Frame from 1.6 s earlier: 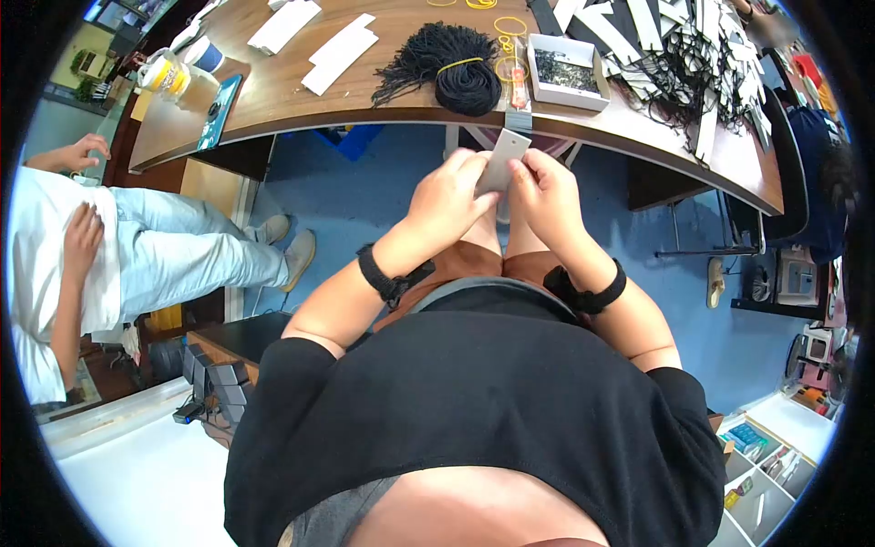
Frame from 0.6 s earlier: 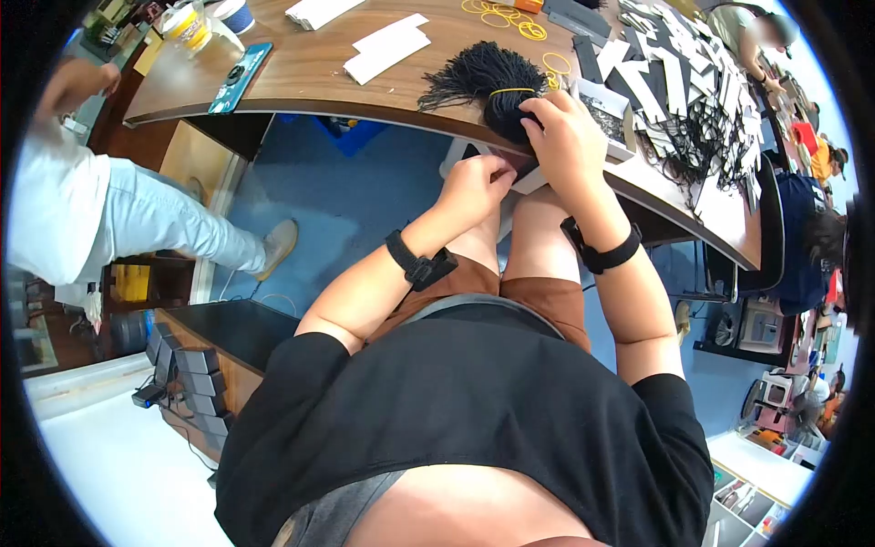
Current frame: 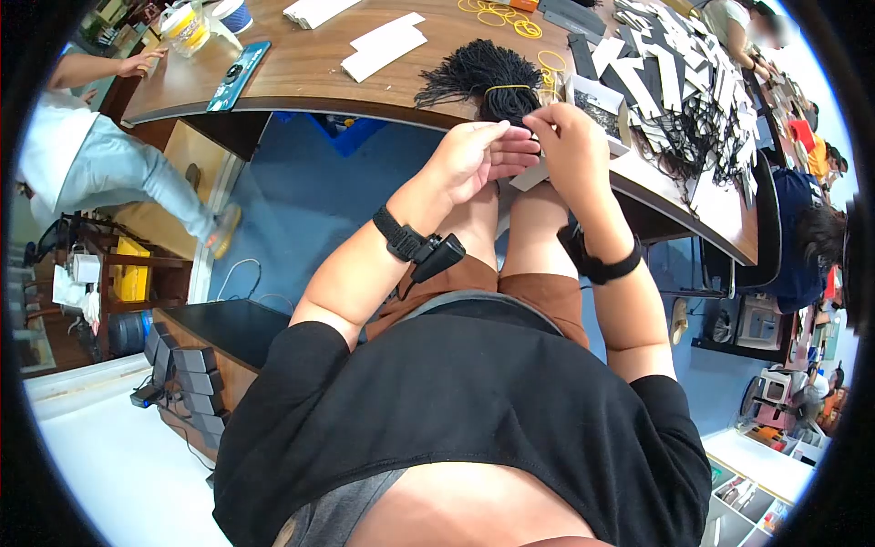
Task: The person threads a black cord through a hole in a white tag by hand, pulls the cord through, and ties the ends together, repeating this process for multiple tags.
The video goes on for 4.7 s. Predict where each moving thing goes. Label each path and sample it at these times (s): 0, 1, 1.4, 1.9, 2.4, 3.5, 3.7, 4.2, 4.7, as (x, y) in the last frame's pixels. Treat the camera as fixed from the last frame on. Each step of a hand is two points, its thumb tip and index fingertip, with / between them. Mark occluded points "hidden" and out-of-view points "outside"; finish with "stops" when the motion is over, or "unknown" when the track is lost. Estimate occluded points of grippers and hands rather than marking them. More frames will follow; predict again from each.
black cord: (535, 138) (568, 164) (557, 142) (550, 135) (564, 140) (568, 147) (568, 148) (563, 147) (565, 165)
small black safety pin: hidden hidden hidden hidden (592, 153) (589, 170) (585, 170) (577, 170) (567, 168)
left hand: (503, 121)/(527, 135) (562, 171)/(568, 189) (558, 151)/(560, 156) (547, 143)/(553, 148) (560, 155)/(564, 156) (567, 163)/(570, 164) (567, 163)/(568, 165) (561, 162)/(565, 162) (562, 176)/(565, 173)
right hand: (530, 123)/(535, 125) (582, 161)/(571, 159) (614, 118)/(616, 125) (618, 99)/(621, 99) (613, 153)/(609, 145) (610, 167)/(611, 165) (606, 167)/(607, 166) (600, 169)/(601, 167) (572, 170)/(567, 168)

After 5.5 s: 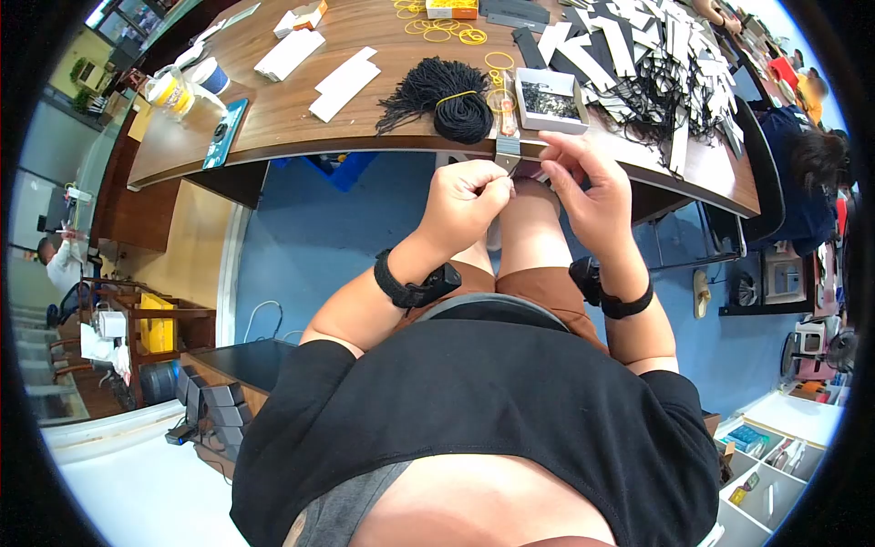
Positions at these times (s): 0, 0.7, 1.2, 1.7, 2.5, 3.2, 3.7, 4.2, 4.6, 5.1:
black cord: (513, 172) (512, 178) (518, 179) (523, 193) (514, 206) (502, 204) (517, 199) (527, 189) (522, 186) (529, 198)
left hand: (502, 186)/(509, 196) (492, 175)/(496, 180) (503, 179)/(501, 185) (521, 192)/(524, 196) (513, 212)/(513, 202) (513, 211)/(511, 204) (523, 203)/(522, 199) (516, 191)/(523, 191) (516, 192)/(519, 183) (521, 197)/(524, 197)
right hand: (543, 171)/(542, 140) (541, 181)/(544, 173) (539, 187)/(542, 181) (537, 207)/(535, 196) (524, 212)/(526, 207) (521, 199)/(531, 222) (527, 207)/(532, 204) (531, 199)/(535, 189) (530, 193)/(536, 189) (536, 201)/(541, 199)

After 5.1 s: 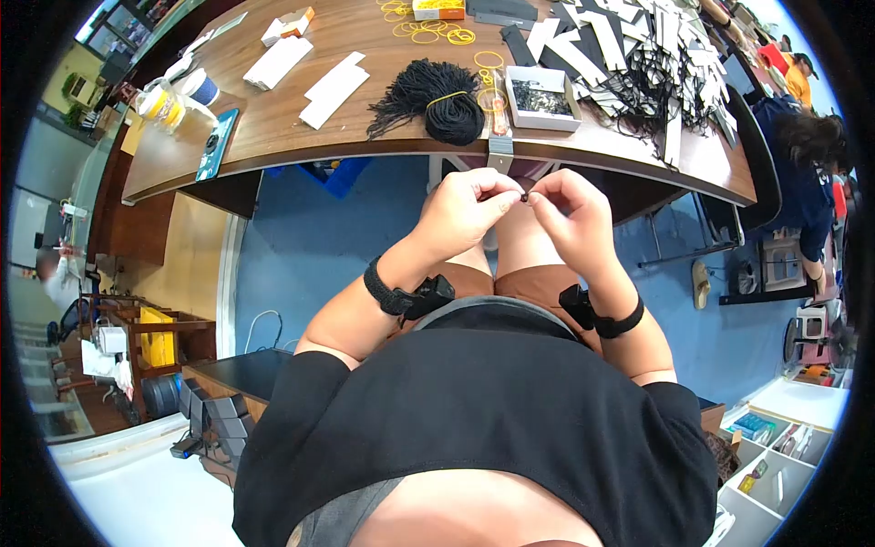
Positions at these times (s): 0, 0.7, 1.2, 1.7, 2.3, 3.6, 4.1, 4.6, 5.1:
black cord: (524, 197) (548, 196) (547, 199) (535, 199) (499, 187) (508, 197) (507, 182) (497, 176) (496, 178)
left hand: (515, 197)/(519, 197) (530, 199)/(533, 190) (538, 205)/(540, 200) (511, 199)/(511, 197) (491, 175)/(504, 186) (488, 166)/(483, 167) (495, 172)/(496, 171) (497, 181)/(499, 181) (496, 188)/(498, 191)
right hand: (532, 200)/(536, 198) (561, 197)/(559, 196) (551, 206)/(554, 200) (566, 198)/(564, 200) (506, 191)/(508, 185) (516, 167)/(513, 170) (513, 178)/(514, 168) (504, 167)/(504, 157) (505, 168)/(508, 157)

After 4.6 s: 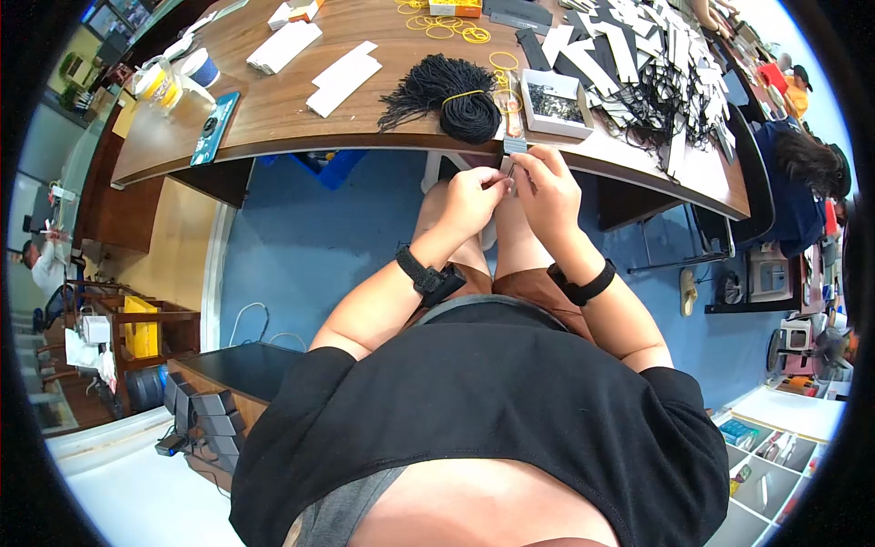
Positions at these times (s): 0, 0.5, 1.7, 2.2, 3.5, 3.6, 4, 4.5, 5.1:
white paper tag: (506, 167) (505, 172) (501, 190) hidden (491, 212) (508, 219) (599, 78) hidden hidden
black cord: (510, 178) (508, 180) (510, 183) (486, 193) (520, 192) (531, 188) hidden hidden hidden
white paper tag: hidden hidden hidden hidden hidden hidden hidden (350, 60) (512, 190)
left hand: (508, 183)/(510, 183) (508, 190)/(508, 192) (499, 199)/(500, 200) (471, 201)/(472, 203) (500, 226)/(511, 224) (494, 234)/(514, 213) (400, 106)/(389, 86) (353, 86)/(348, 77) (508, 181)/(505, 180)
right hand: (520, 169)/(521, 160) (519, 170)/(522, 160) (515, 170)/(513, 171) (542, 169)/(538, 168) (571, 144)/(552, 146) (551, 174)/(540, 180) (650, 98)/(642, 104) (533, 159)/(535, 140) (516, 183)/(505, 192)

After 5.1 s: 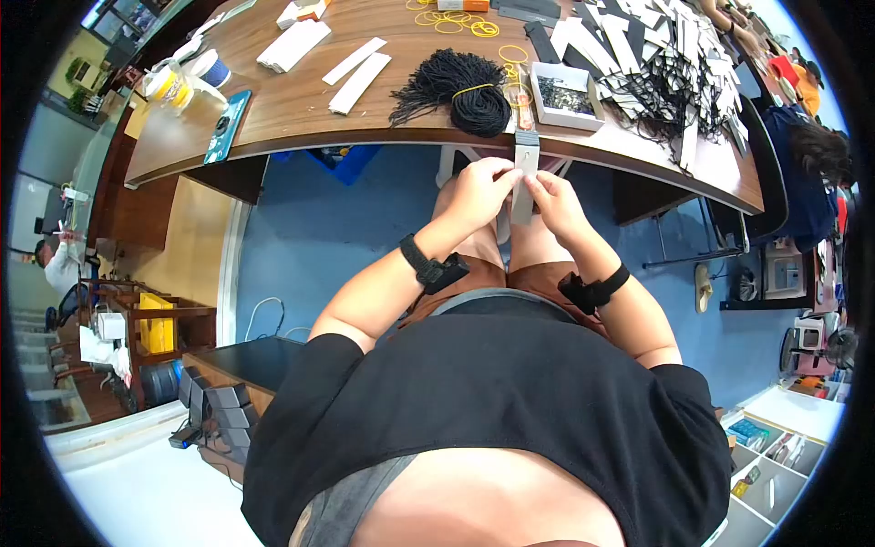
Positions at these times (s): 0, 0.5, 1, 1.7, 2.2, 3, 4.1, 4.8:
black cord: hidden hidden (508, 147) (533, 169) (538, 146) (521, 138) (530, 137) (526, 155)
left hand: (519, 174)/(516, 173) (509, 165)/(504, 159) (476, 126)/(500, 146) (534, 177)/(541, 196) (533, 163)/(547, 160) (512, 145)/(520, 145) (523, 154)/(529, 151) (518, 169)/(515, 167)
right hand: (528, 175)/(517, 185) (487, 116)/(487, 101) (508, 153)/(511, 153) (544, 149)/(524, 151) (542, 152)/(530, 146) (571, 88)/(577, 95) (554, 150)/(547, 140) (526, 166)/(526, 168)

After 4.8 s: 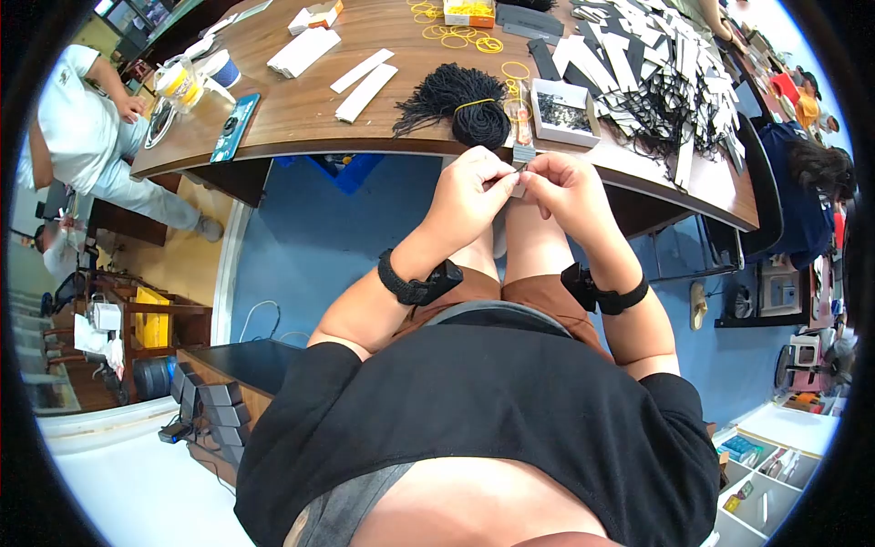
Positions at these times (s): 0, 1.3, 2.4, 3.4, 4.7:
black cord: (522, 168) (540, 205) (523, 196) (521, 203) (531, 207)
left hand: (514, 181)/(512, 180) (535, 201)/(541, 206) (513, 205)/(515, 206) (521, 210)/(521, 207) (526, 209)/(528, 207)
right hand: (522, 179)/(522, 181) (547, 216)/(548, 206) (532, 205)/(530, 187) (531, 212)/(533, 196) (538, 204)/(536, 221)

